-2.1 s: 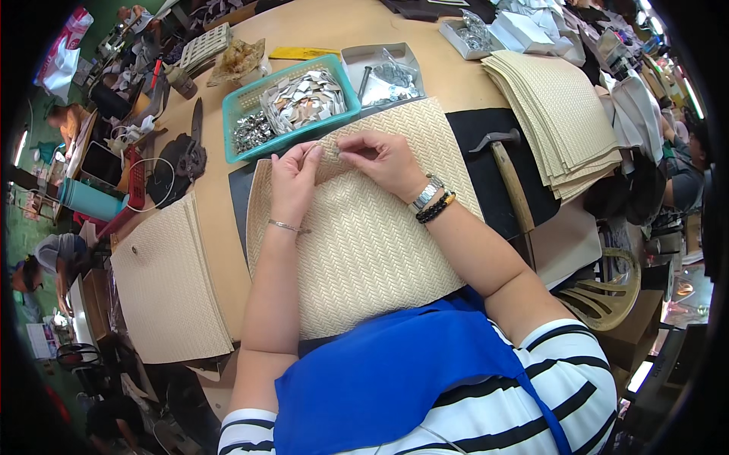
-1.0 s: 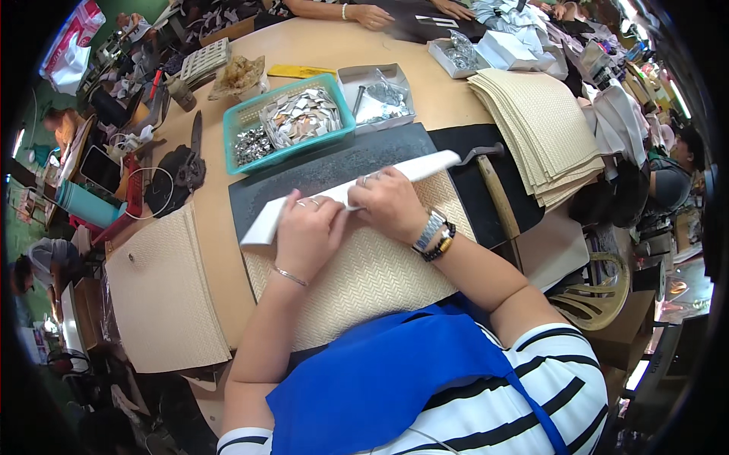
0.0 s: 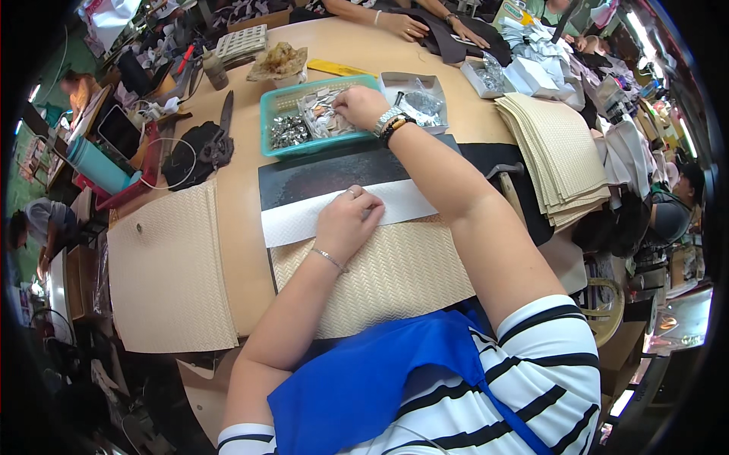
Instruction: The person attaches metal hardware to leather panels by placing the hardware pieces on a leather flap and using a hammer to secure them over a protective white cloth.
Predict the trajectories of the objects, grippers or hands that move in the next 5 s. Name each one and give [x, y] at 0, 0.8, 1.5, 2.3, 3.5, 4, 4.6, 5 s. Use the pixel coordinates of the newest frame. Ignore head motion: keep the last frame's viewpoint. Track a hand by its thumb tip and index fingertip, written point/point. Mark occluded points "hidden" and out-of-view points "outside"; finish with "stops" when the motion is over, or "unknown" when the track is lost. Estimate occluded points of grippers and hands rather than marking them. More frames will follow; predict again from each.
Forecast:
small metal washer: hidden hidden hidden hidden [419, 111] [378, 207] stops
left hand: [380, 208]/[377, 205] [371, 202]/[370, 183] [370, 204]/[366, 190] [369, 203]/[365, 189] [380, 207]/[375, 205] [380, 217]/[372, 190] [377, 211]/[376, 204] [378, 211]/[375, 205]
right hand: [336, 108]/[335, 106] [383, 202]/[379, 193] [384, 202]/[385, 194] [383, 203]/[390, 197] [415, 107]/[416, 107] [384, 203]/[380, 198] [476, 173]/[477, 160] [517, 211]/[522, 202]

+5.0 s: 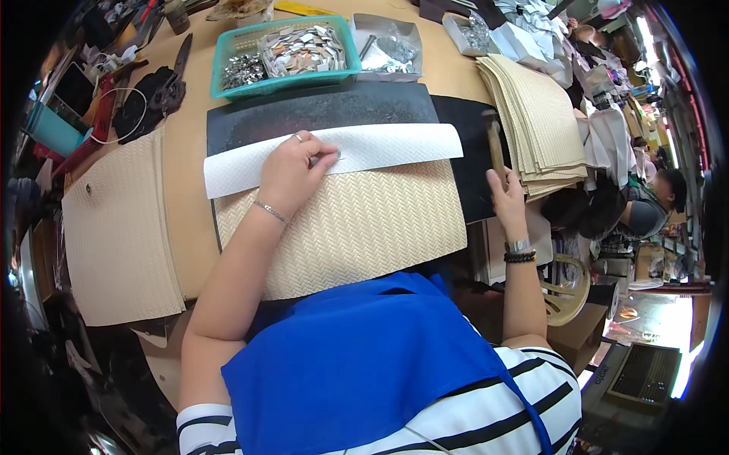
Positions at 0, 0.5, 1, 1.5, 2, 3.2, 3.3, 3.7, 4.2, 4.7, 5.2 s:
cream woven leather panel: [339, 212] [336, 214] [334, 215] [334, 213] [336, 214] [107, 273] [107, 249] [116, 244] [118, 228] stops
cream woven leather panel: [539, 114] [539, 114] [539, 114] [539, 114] [539, 114] [539, 114] [539, 114] [539, 114] [539, 114] [541, 116] [386, 191]
wooden-handled hammer: [496, 151] [408, 168] [392, 165] [364, 156] [381, 165] [484, 155] stops
left hand: [334, 158]/[331, 152] [330, 158]/[326, 151] [327, 159]/[324, 153] [338, 169]/[313, 112] [342, 181]/[310, 106] [51, 250]/[52, 222] [46, 248]/[27, 247] [112, 245]/[86, 253] [110, 222]/[93, 217] [292, 217]/[281, 188] [254, 206]/[279, 183]
right hand: [490, 172]/[495, 164] [414, 206]/[425, 157] [404, 202]/[405, 155] [401, 188]/[373, 150] [400, 199]/[391, 156] [459, 164]/[456, 151] [460, 163]/[457, 151] [461, 164]/[457, 152] [477, 149]/[485, 132] [522, 136]/[538, 126] [384, 226]/[369, 190]

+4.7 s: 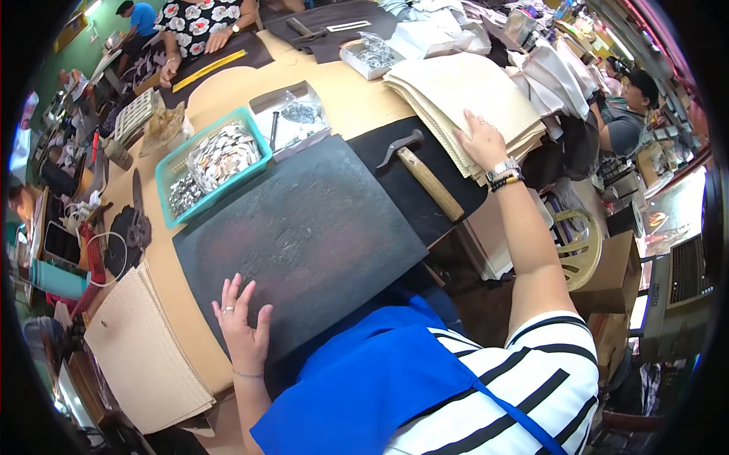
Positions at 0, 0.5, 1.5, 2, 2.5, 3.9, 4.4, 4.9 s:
cream woven leather panel: [465, 100] [323, 260] [293, 267] stops
metal snap fastener: hidden hidden hidden hidden [195, 189] [265, 216] [265, 216] [267, 198]
left hand: [269, 304]/[252, 284] [228, 310]/[247, 281] [193, 199]/[186, 192] [194, 194]/[194, 189] [197, 193]/[190, 189] [259, 218]/[262, 208] [257, 217]/[259, 208] [244, 207]/[237, 201]
right hand: [457, 130]/[469, 110] [336, 290]/[316, 262] [330, 264]/[322, 217] [329, 262]/[322, 216] [328, 261]/[322, 217] [271, 222]/[261, 208] [270, 220]/[261, 208] [270, 205]/[270, 194]

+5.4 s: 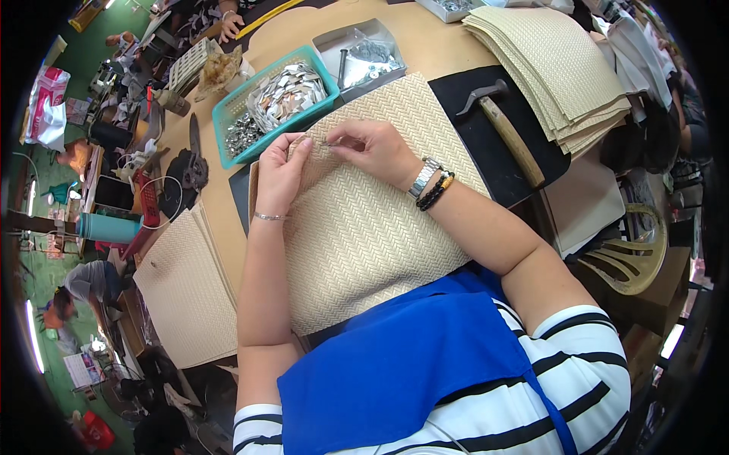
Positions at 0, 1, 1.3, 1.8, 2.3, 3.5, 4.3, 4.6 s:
cream woven leather panel: [360, 207] [364, 218] [362, 228] [367, 233] [361, 239] stops
left hand: [308, 139]/[310, 136] [324, 169]/[328, 162] [327, 192]/[328, 184] [350, 188]/[346, 185] stops
right hand: [334, 150]/[331, 139] [340, 151]/[336, 143] [350, 173]/[351, 175] [348, 159]/[345, 148] [288, 108]/[285, 107] [294, 87]/[294, 85] [302, 96]/[304, 94] [291, 92]/[295, 88]

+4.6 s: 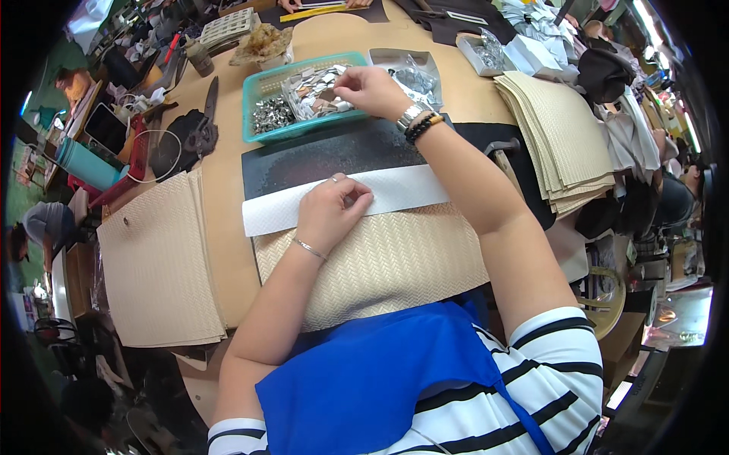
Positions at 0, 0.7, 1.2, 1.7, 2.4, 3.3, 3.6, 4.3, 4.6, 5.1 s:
small square backing pad: [328, 94] [347, 169] [350, 167] [362, 185] [363, 198] [366, 194] [365, 196] [361, 194] hidden hidden
left hand: [368, 196]/[362, 194] [338, 166]/[348, 177] [341, 170]/[349, 175] [358, 193]/[355, 179] [355, 196]/[348, 178] [358, 196]/[349, 184] [358, 194]/[348, 176] [357, 196]/[350, 184] [361, 198]/[352, 184] [363, 197]/[360, 192]
right hand: [335, 91]/[338, 89] [360, 171]/[359, 165] [353, 159]/[352, 149] [372, 191]/[369, 185] [371, 193]/[377, 187] [372, 191]/[378, 185] [372, 193]/[377, 186] [370, 194]/[369, 182] [364, 194]/[366, 185] [370, 190]/[374, 184]

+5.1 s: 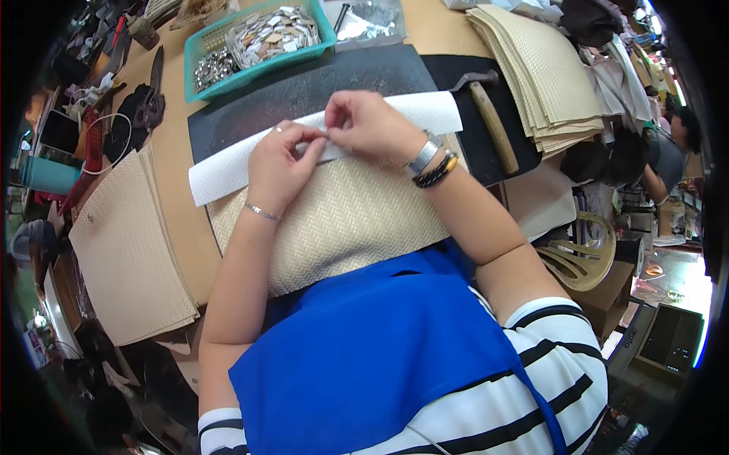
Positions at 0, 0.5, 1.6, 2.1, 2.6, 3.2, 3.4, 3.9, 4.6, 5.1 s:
wooden-handled hammer: [490, 117] [490, 117] [490, 117] [490, 117] [490, 117] [499, 109] [474, 100] [377, 146] [358, 136] [368, 147]
left hand: [320, 140]/[317, 135] [323, 144]/[321, 134] [311, 139]/[309, 109] [310, 139]/[308, 125] [318, 142]/[317, 132] [326, 142]/[322, 135] [322, 144]/[316, 137] [319, 145]/[315, 138] [332, 155]/[307, 113] [338, 163]/[293, 92]
right hand: [328, 132]/[333, 124] [374, 29]/[375, 26] [330, 145]/[328, 139] [330, 147]/[327, 120] [328, 148]/[329, 113] [493, 125]/[504, 113] [467, 138]/[468, 108] [406, 180]/[397, 128] [400, 170]/[373, 120] [399, 180]/[380, 132]

